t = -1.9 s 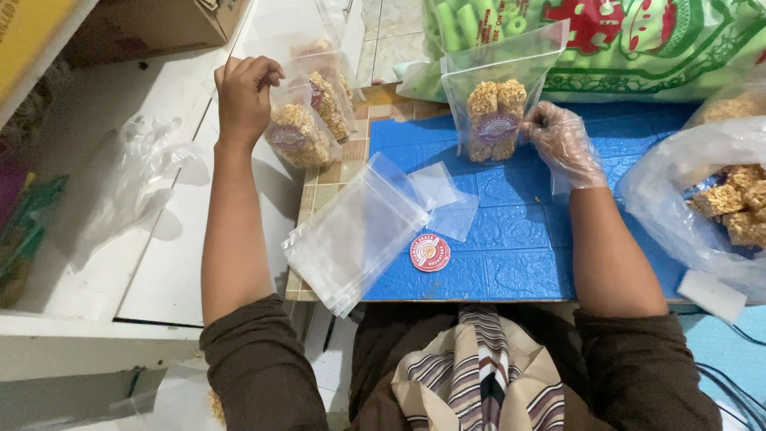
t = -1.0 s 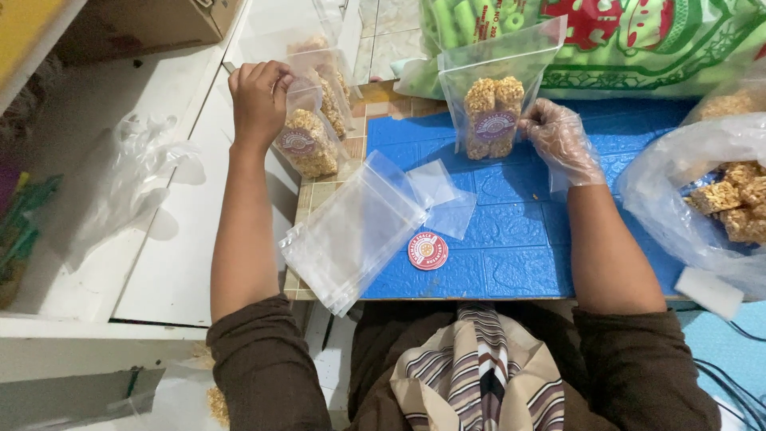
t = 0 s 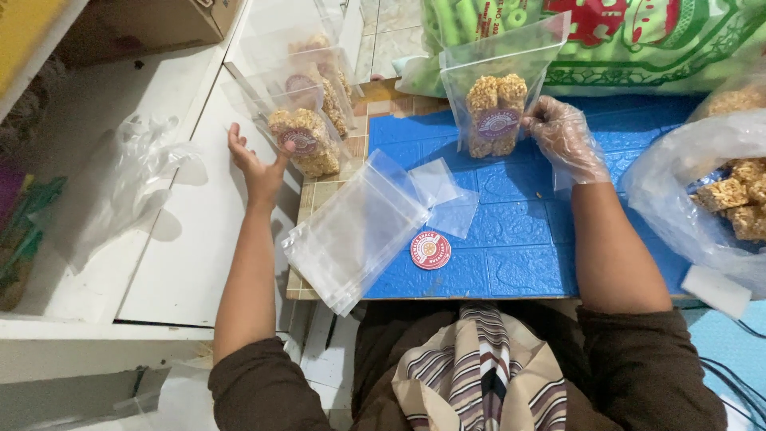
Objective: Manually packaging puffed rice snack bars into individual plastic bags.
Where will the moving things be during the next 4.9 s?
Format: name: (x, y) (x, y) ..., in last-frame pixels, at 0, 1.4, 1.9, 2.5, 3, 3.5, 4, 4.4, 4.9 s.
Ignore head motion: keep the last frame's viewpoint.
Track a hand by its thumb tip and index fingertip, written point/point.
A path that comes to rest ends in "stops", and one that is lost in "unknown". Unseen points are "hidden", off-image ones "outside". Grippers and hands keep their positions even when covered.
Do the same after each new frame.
filled snack pouch with purple label: (497, 101) (500, 99) (491, 97) (488, 95) (481, 96) (478, 100) (479, 102) (474, 110) (471, 107)
left hand: (295, 142)/(233, 123) (305, 168)/(265, 134) (306, 134)/(293, 113) (447, 139)/(432, 94) (471, 139)/(448, 101) (463, 140)/(450, 104) (463, 142)/(448, 105) (459, 145)/(446, 113) (451, 139)/(439, 113)
right hand: (522, 122)/(526, 122) (525, 123)/(529, 123) (520, 119)/(523, 123) (515, 118)/(523, 123) (513, 119)/(517, 124) (509, 127)/(513, 124) (498, 135)/(510, 102) (494, 141)/(501, 114) (483, 144)/(495, 112)

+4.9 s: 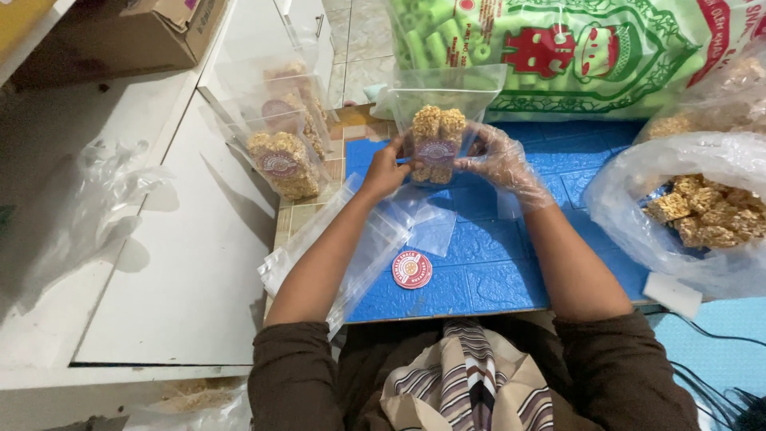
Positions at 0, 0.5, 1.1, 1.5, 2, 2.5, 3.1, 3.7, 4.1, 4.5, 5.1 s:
filled snack pouch with purple label: (438, 132) (441, 134) (427, 133) (413, 116) (368, 94) (348, 84) (341, 89) stops
left hand: (421, 161)/(408, 137) (417, 160)/(402, 129) (404, 164)/(399, 133) (385, 169)/(370, 136) (397, 203)/(398, 182) (395, 207)/(397, 187) (396, 208)/(397, 187) (396, 209)/(397, 189) (396, 208)/(398, 188) (397, 209)/(396, 195) (400, 210)/(396, 200)
right hand: (451, 166)/(460, 136) (462, 142)/(473, 106) (443, 84)/(438, 70) (412, 53)/(411, 49) (363, 29)/(367, 27) (331, 19)/(333, 20) (326, 23)/(321, 25) (317, 26)/(319, 24) (331, 20)/(327, 1) (378, 27)/(378, 10) (436, 156)/(436, 151)

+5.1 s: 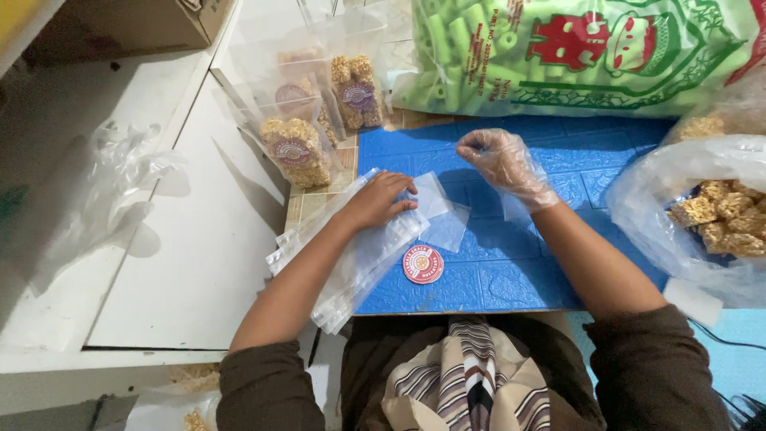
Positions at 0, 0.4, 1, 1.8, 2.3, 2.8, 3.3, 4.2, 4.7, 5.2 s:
empty clear zip pouch: hidden (363, 247) (365, 245) (368, 236) (417, 182) (445, 153) (441, 163) (482, 109) (471, 127) (466, 136)
left hand: (416, 205)/(412, 195) (416, 200)/(415, 188) (390, 192)/(386, 161) (387, 179)/(390, 147) (438, 133)/(444, 100) (461, 126)/(452, 90) (456, 138)/(451, 103) (439, 123)/(402, 89) (416, 125)/(403, 101) (407, 125)/(400, 108)
right hand: (457, 152)/(458, 147) (483, 160)/(484, 158) (483, 172)/(482, 169) (479, 175)/(477, 170) (472, 171)/(468, 153) (494, 152)/(506, 115) (489, 152)/(493, 137) (527, 127)/(536, 132) (540, 152)/(521, 149) (546, 169)/(506, 144)

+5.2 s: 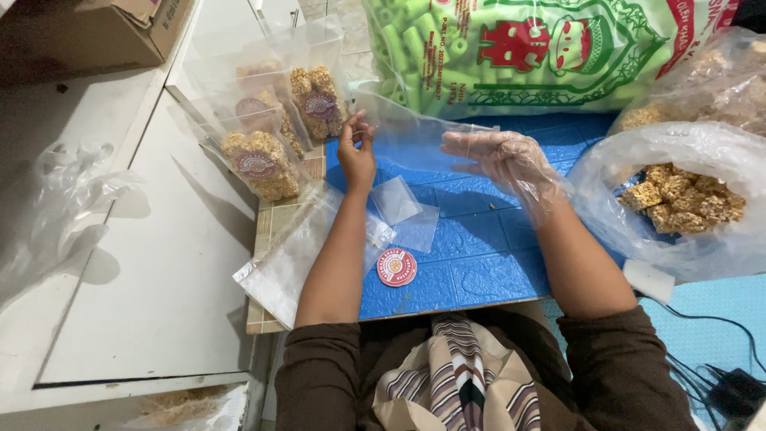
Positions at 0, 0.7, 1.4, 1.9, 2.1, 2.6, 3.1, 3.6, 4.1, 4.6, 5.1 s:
empty clear zip pouch: (425, 134) (436, 134) (445, 141) (460, 155) (460, 158) (465, 162) stops
left hand: (369, 128)/(360, 111) (378, 126)/(377, 126) (376, 127)/(381, 127) (392, 131)/(397, 133) (393, 133)/(396, 133) (400, 134)/(402, 136) stops
right hand: (502, 160)/(463, 139) (456, 176)/(447, 128) (458, 168)/(445, 131) (444, 171)/(434, 128) (442, 176)/(434, 125) (428, 171)/(415, 139) (418, 171)/(415, 148) (421, 178)/(419, 131) (411, 178)/(413, 123) (426, 176)/(401, 151) (418, 178)/(405, 155)

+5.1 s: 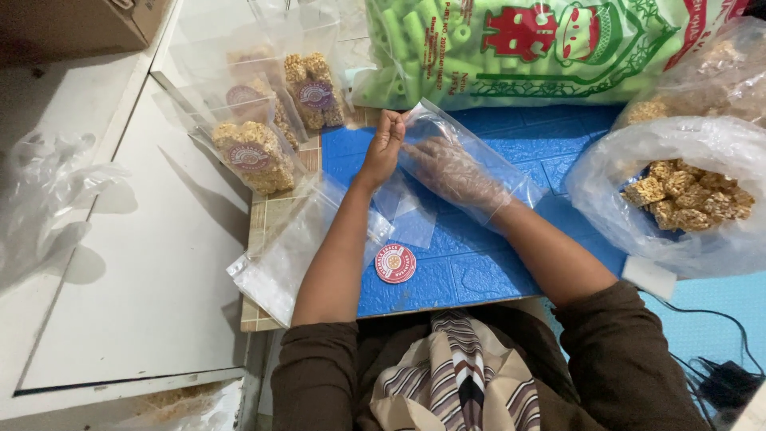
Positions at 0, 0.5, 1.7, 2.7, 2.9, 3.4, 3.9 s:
empty clear zip pouch: (467, 162) (462, 166) (465, 166) (449, 139) (449, 138) (446, 139) (437, 128)
left hand: (399, 123)/(400, 131) (399, 121)/(400, 126) (402, 121)/(416, 111) (363, 112)/(385, 105) (364, 112)/(386, 105) (364, 113)/(386, 108) (355, 115)/(379, 105)
right hand: (418, 173)/(405, 148) (417, 182)/(405, 157) (421, 184)/(410, 121) (442, 173)/(434, 125) (443, 179)/(435, 127) (454, 168)/(438, 135) (492, 141)/(480, 129)

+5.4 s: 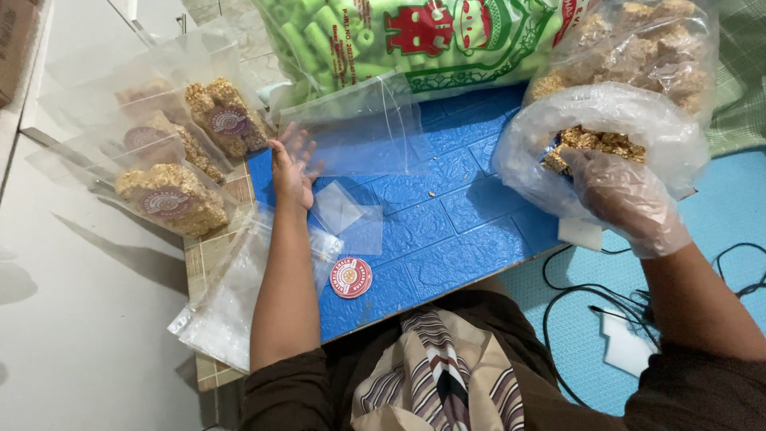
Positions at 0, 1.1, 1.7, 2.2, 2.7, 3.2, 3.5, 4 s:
empty clear zip pouch: (353, 129) (353, 133) (353, 132) (353, 131) (351, 130) (358, 135) (362, 141) (371, 147)
puffed rice snack bar: hidden hidden hidden (514, 169) (430, 119) (432, 134) (429, 146) (409, 156)
right hand: (570, 172)/(573, 159) (557, 155)/(572, 151) (566, 168)/(558, 150) (513, 187)/(497, 159) (437, 138)/(428, 94) (444, 156)/(417, 118) (438, 163)/(409, 139) (412, 171)/(397, 155)

